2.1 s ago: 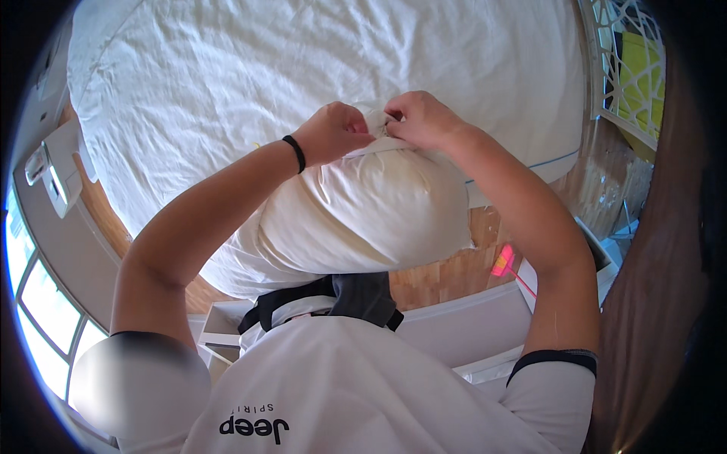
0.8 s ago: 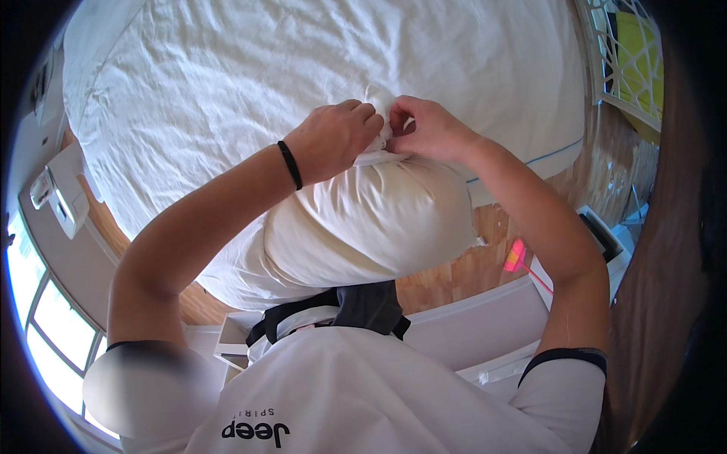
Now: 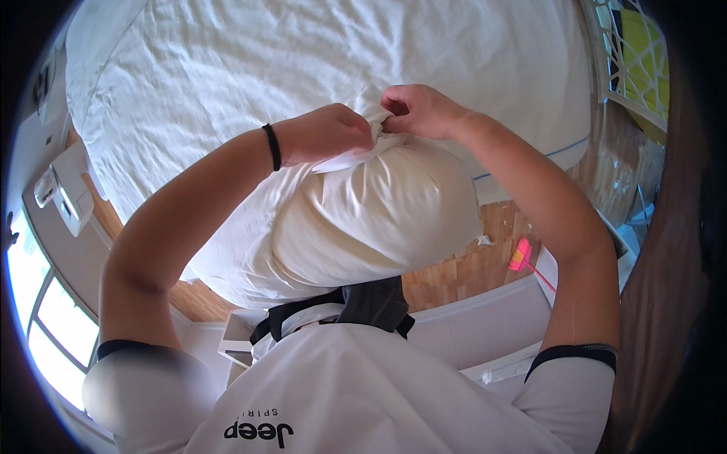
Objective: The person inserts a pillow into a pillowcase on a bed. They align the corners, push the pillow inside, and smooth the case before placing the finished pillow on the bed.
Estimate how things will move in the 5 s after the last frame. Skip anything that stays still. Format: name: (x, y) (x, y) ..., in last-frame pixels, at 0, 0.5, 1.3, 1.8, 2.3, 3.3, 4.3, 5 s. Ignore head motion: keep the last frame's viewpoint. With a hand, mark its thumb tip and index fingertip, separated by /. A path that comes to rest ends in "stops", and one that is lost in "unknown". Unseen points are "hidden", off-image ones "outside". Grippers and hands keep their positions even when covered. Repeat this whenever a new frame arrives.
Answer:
cream-white pillow: (373, 219) (376, 211) (379, 201) (381, 206) (382, 212) (381, 195) (350, 361) (358, 348)
white pillowcase: (369, 134) (380, 136) (379, 113) (383, 128) (382, 136) (387, 104) (322, 303) (392, 310)
left hand: (367, 147)/(363, 156) (365, 143)/(367, 133) (367, 127)/(366, 120) (370, 136)/(373, 133) (372, 149)/(374, 146) (380, 110)/(379, 108) (295, 305)/(308, 287) (369, 300)/(383, 292)
right hand: (386, 124)/(389, 119) (398, 123)/(398, 123) (397, 122)/(395, 112) (387, 121)/(386, 116) (387, 117)/(385, 116) (415, 101)/(410, 97) (352, 349)/(346, 326) (397, 338)/(422, 319)

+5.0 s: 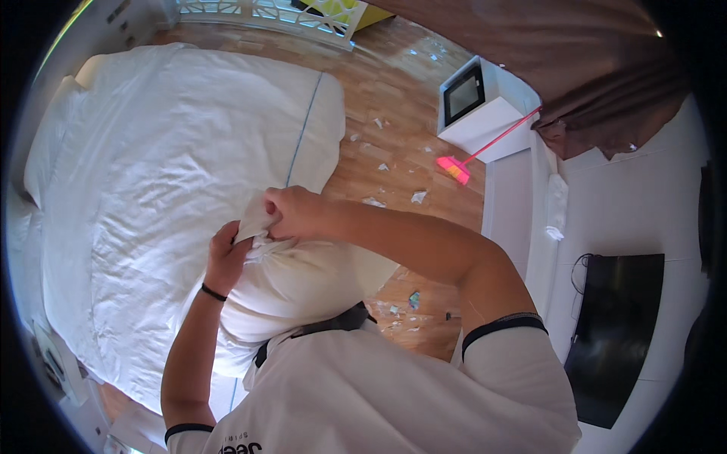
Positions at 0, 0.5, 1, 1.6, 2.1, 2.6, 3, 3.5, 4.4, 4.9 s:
cream-white pillow: (298, 284) (285, 259) (269, 223) (269, 201) (270, 209) (267, 203) (266, 196) (264, 178) (251, 181) (235, 196)
white pillowcase: (257, 227) (255, 209) (246, 169) (236, 171) (236, 177) (237, 175) (235, 171) (214, 179) (218, 173) (220, 160)
left hand: (248, 239)/(251, 229) (236, 212)/(231, 208) (242, 183)/(235, 187) (231, 170)/(234, 178) (233, 181)/(231, 180) (236, 186)/(241, 188) (235, 170)/(234, 178) (210, 179)/(211, 180) (197, 187)/(199, 189) (196, 162)/(190, 162)
right hand: (273, 233)/(277, 213) (270, 197)/(281, 194) (260, 160)/(259, 159) (243, 156)/(242, 155) (240, 165)/(241, 163) (238, 163)/(239, 164) (255, 162)/(262, 167) (245, 168)/(241, 178) (251, 157)/(259, 165) (261, 173)/(257, 159)

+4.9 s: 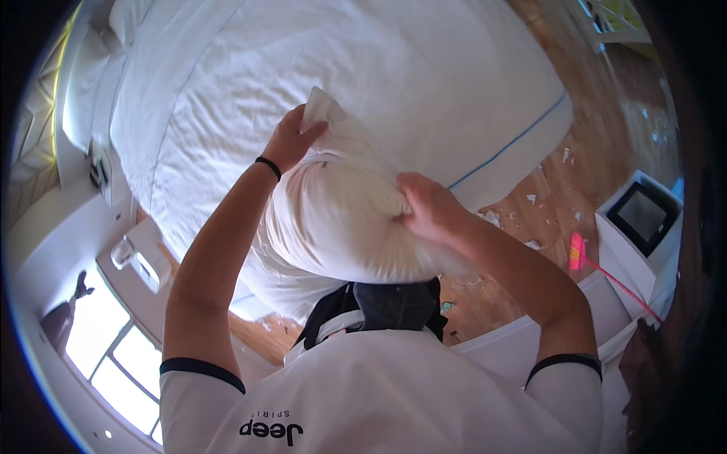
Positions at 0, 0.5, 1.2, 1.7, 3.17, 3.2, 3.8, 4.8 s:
cream-white pillow: (346, 225) (354, 217) (338, 211) (341, 218) (368, 171) (369, 173) (346, 182) (357, 208)
white pillowcase: (358, 150) (385, 148) (376, 146) (378, 150) (414, 145) (416, 146) (414, 155) (409, 160)
left hand: (325, 124)/(320, 110) (382, 173)/(382, 145) (342, 133)/(345, 124) (347, 151)/(359, 143) (403, 207)/(422, 180) (406, 205)/(425, 176) (418, 201)/(434, 182) (400, 170)/(398, 161)
right hand: (395, 219)/(404, 195) (409, 190)/(413, 176) (376, 200)/(384, 170) (369, 212)/(379, 185) (418, 216)/(416, 223) (417, 216)/(416, 221) (427, 210)/(434, 202) (432, 187)/(440, 178)

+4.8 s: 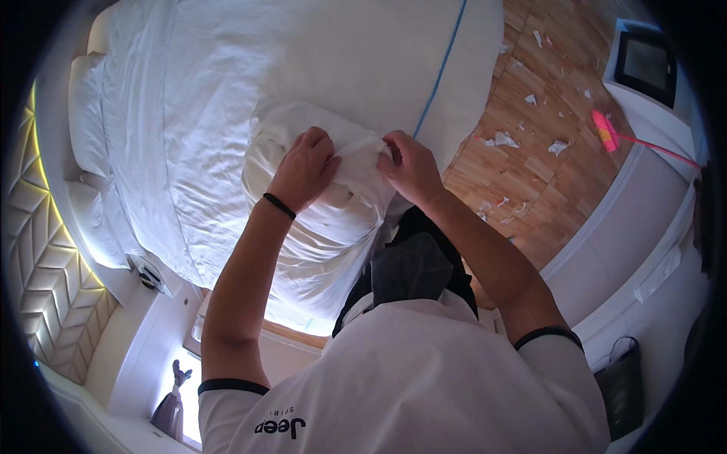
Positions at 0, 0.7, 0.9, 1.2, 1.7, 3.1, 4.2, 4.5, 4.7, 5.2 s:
cream-white pillow: (318, 216) (320, 216) (320, 214) (317, 223) (321, 219) (313, 245) (313, 232) (323, 217) (321, 214) (317, 215)
white pillowcase: (341, 148) (341, 146) (341, 144) (330, 144) (338, 147) (320, 177) (317, 175) (338, 177) stops
left hand: (335, 163)/(329, 156) (346, 178)/(332, 162) (342, 169)/(332, 167) (344, 180)/(335, 179) (338, 183)/(331, 172) (302, 223)/(308, 216) (296, 229)/(289, 216) (375, 148)/(384, 132) (369, 137)/(370, 135) (349, 143)/(344, 141)
right hand: (380, 157)/(386, 143) (388, 158)/(393, 142) (378, 162)/(386, 143) (373, 165)/(382, 150) (387, 168)/(394, 142) (370, 202)/(373, 183) (383, 171)/(389, 149) (415, 158)/(429, 149) (399, 180)/(411, 171) (399, 159)/(408, 151)

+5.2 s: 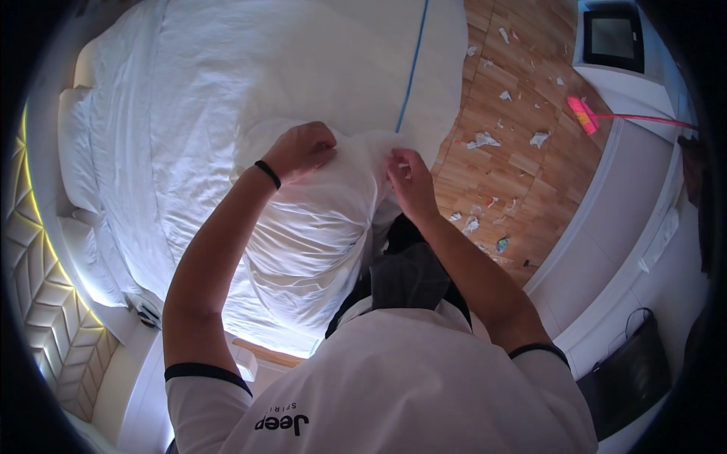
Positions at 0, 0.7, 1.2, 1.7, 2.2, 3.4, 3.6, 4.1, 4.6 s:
cream-white pillow: (307, 227) (309, 220) (306, 218) (310, 217) (310, 213) (308, 219) (314, 212) (314, 215) (294, 220)
white pillowcase: (320, 187) (327, 188) (324, 185) (324, 186) (315, 185) (318, 187) (324, 180) (329, 175) (303, 168)
left hand: (332, 152)/(327, 151) (341, 150)/(339, 147) (326, 151)/(324, 150) (344, 146)/(345, 137) (354, 153)/(352, 154) (336, 153)/(337, 150) (334, 140)/(331, 140) (322, 144)/(320, 139) (278, 165)/(279, 155)
right hand: (382, 163)/(390, 155) (366, 160)/(376, 158) (364, 154)/(376, 136) (356, 151)/(363, 140) (377, 140)/(380, 142) (353, 159)/(372, 135) (368, 158)/(383, 150) (396, 143)/(413, 147) (344, 188)/(343, 180)

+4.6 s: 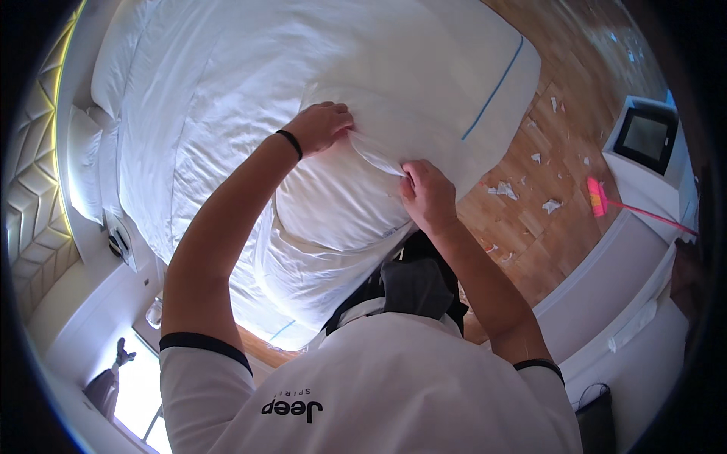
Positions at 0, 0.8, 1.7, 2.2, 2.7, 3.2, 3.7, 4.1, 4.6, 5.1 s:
cream-white pillow: (341, 193) (313, 201) (374, 186) (366, 194) (369, 176) (363, 174) (365, 170) (364, 172) (364, 184) (370, 183)
white pillowcase: (369, 148) (334, 156) (384, 165) (374, 177) (376, 165) (371, 166) (372, 163) (371, 160) (374, 169) (376, 168)
left hand: (343, 135)/(348, 128) (306, 132)/(310, 123) (437, 143)/(442, 141) (424, 156)/(416, 156) (407, 156)/(410, 154) (394, 151)/(402, 155) (404, 148)/(406, 148) (421, 160)/(419, 153) (423, 151)/(426, 145) (437, 147)/(438, 147)
right hand: (403, 180)/(405, 172) (357, 195)/(356, 186) (465, 164)/(462, 167) (438, 168)/(444, 168) (426, 169)/(430, 164) (421, 168)/(426, 160) (441, 148)/(442, 151) (443, 162)/(444, 160) (448, 154)/(448, 153) (456, 164)/(455, 169)

